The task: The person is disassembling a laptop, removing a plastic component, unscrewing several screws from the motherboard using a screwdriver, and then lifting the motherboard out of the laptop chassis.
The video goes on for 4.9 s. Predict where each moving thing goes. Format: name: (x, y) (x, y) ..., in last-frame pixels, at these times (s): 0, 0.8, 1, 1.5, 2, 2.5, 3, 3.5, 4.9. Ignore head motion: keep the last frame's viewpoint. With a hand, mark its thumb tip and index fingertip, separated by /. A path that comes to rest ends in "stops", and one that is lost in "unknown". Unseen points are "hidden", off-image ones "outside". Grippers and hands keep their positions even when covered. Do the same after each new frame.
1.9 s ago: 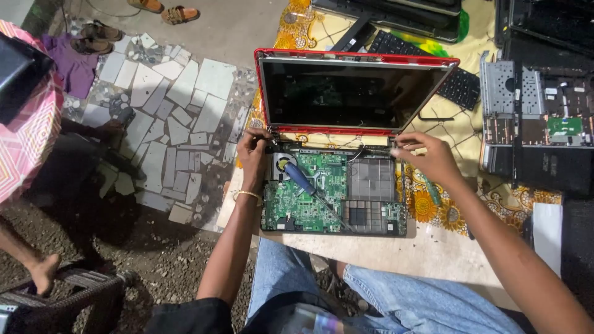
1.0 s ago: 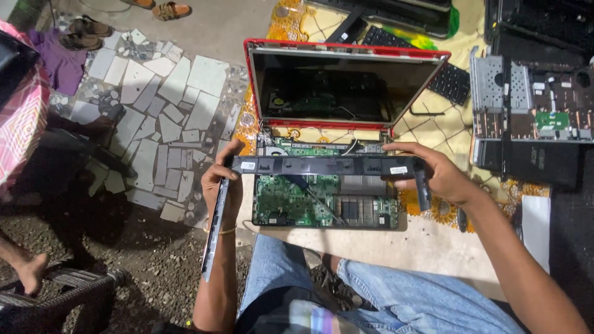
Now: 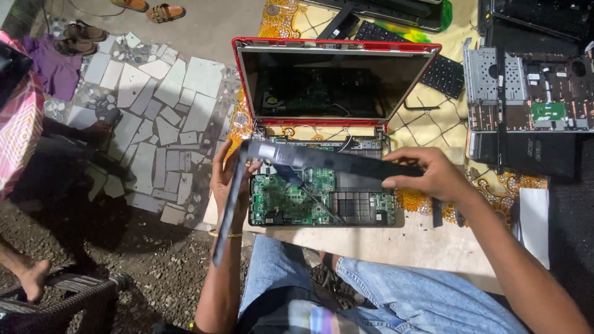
black plastic bezel strip: (329, 161) (520, 82) (526, 78) (509, 96) (503, 98) stops
blue-handled screwdriver: (297, 183) (297, 183) (297, 183) (297, 183) (296, 178) (240, 189) (296, 170) (374, 123) hidden
left hand: (243, 170)/(227, 141) (243, 167)/(244, 160) (243, 167)/(245, 160) (244, 167)/(245, 160) (288, 177)/(302, 168) (247, 193)/(245, 178) (291, 183)/(277, 160) (370, 128)/(361, 128) (360, 139)/(356, 136)
right hand: (387, 183)/(383, 161) (502, 123)/(521, 121) (504, 126)/(520, 124) (528, 118)/(547, 114) (351, 177)/(348, 164) (342, 165)/(339, 153) (342, 168)/(338, 159) (342, 167)/(338, 161) (339, 169)/(336, 155)

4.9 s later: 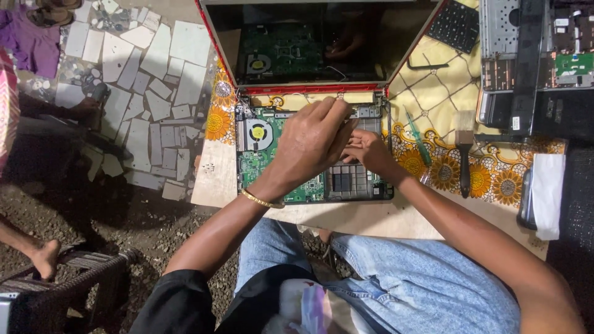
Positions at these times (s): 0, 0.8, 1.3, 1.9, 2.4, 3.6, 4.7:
blue-handled screwdriver: hidden hidden hidden hidden hidden (357, 112) (334, 96)
left hand: (352, 119)/(347, 116) (359, 119)/(353, 117) (372, 125)/(370, 123) (394, 111)/(400, 108) (348, 132)/(365, 115) (362, 122)/(358, 101) (321, 98)/(328, 75)
right hand: (341, 149)/(338, 134) (340, 146)/(340, 135) (341, 147)/(340, 141) (343, 144)/(346, 131) (337, 140)/(358, 94) (335, 148)/(361, 72) (345, 147)/(345, 143)

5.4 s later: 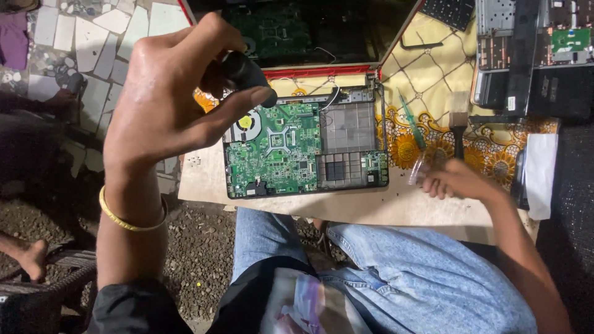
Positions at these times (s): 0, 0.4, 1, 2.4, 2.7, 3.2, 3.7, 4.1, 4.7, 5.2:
blue-handled screwdriver: (251, 78) (209, 83) (264, 79) (259, 74) (260, 73) (256, 74) (261, 86) (279, 79) (281, 72) (275, 76)
left hand: (265, 80)/(240, 63) (200, 70)/(169, 19) (271, 88)/(267, 57) (266, 83)/(263, 53) (266, 83)/(264, 52) (263, 82)/(259, 53) (273, 92)/(264, 66) (303, 61)/(270, 60) (304, 79)/(276, 46) (282, 79)/(273, 60)
right hand: (425, 173)/(427, 191) (426, 128)/(429, 134) (325, 141)/(341, 140) (324, 142)/(340, 139) (324, 142)/(341, 140) (326, 143)/(340, 140) (325, 142)/(341, 140) (303, 122)/(318, 79) (275, 94)/(286, 33) (268, 113)/(289, 20)

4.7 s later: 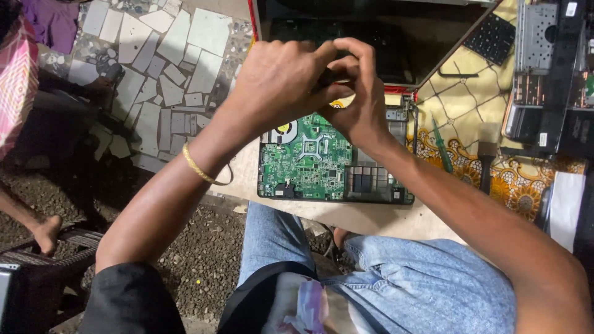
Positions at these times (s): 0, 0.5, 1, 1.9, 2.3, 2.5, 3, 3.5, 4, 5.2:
blue-handled screwdriver: (325, 79) (319, 82) (341, 68) (315, 80) (311, 90) (314, 88) (304, 90) (307, 95) (313, 100) (257, 113)
left hand: (345, 88)/(325, 55) (325, 85)/(321, 67) (343, 73)/(325, 57) (330, 86)/(302, 65) (309, 94)/(321, 76) (320, 105)/(310, 71) (318, 99)/(292, 66) (311, 98)/(296, 77) (311, 112)/(317, 85) (264, 104)/(242, 102)
right hand: (313, 99)/(338, 44) (305, 116)/(345, 33) (321, 113)/(335, 42) (308, 106)/(327, 51) (305, 108)/(334, 38) (313, 109)/(334, 33) (293, 127)/(312, 48) (306, 116)/(306, 87) (304, 122)/(312, 108) (460, 205)/(468, 229)

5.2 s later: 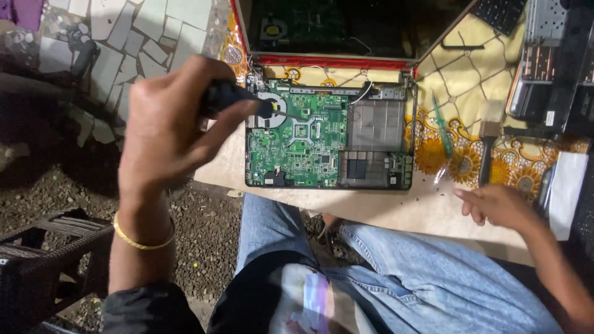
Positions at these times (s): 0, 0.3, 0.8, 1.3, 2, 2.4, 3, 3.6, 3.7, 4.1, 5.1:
blue-handled screwdriver: (249, 104) (235, 121) (189, 133) (215, 150) (207, 138) (217, 133) (200, 124) (256, 82) (256, 76) (233, 72) (222, 66)
left hand: (256, 94)/(230, 92) (250, 123)/(220, 113) (210, 135)/(182, 116) (229, 150)/(201, 135) (174, 142)/(175, 127) (178, 142)/(189, 135) (159, 131)/(164, 125) (271, 80)/(252, 65) (272, 71)/(254, 65) (246, 66)/(226, 61) (240, 59)/(209, 61)
right hand: (459, 192)/(467, 216) (456, 203)/(460, 227) (460, 205)/(462, 227) (467, 186)/(469, 196) (352, 145)/(356, 131) (344, 134)/(350, 125) (345, 134)/(351, 128) (348, 136)/(353, 133) stops

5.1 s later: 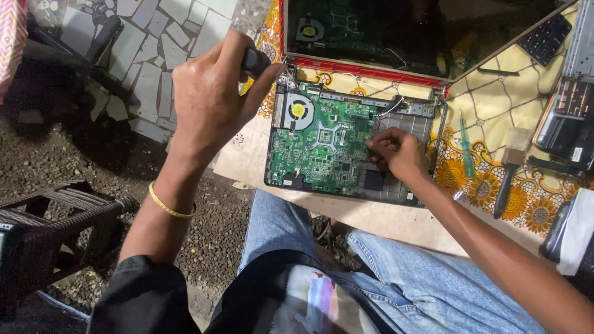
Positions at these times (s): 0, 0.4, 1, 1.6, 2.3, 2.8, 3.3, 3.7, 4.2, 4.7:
blue-handled screwdriver: (260, 64) (264, 61) (270, 57) (279, 56) hidden hidden hidden hidden hidden hidden
left hand: (279, 59)/(248, 58) (305, 20)/(263, 18) (268, 30)/(270, 28) (267, 25)/(278, 24) (299, 24)/(298, 26) (292, 36)/(287, 40) (249, 39)/(261, 27) (267, 29)/(273, 9) (295, 27)/(289, 4) (291, 30)/(278, 16)
right hand: (370, 145)/(374, 144) (369, 146)/(374, 146) (368, 150)/(371, 150) (369, 150)/(372, 151) (369, 153)/(371, 151) (370, 152)/(372, 152) (374, 146)/(377, 144) (373, 146)/(376, 144) (371, 130)/(379, 131) (276, 60)/outside

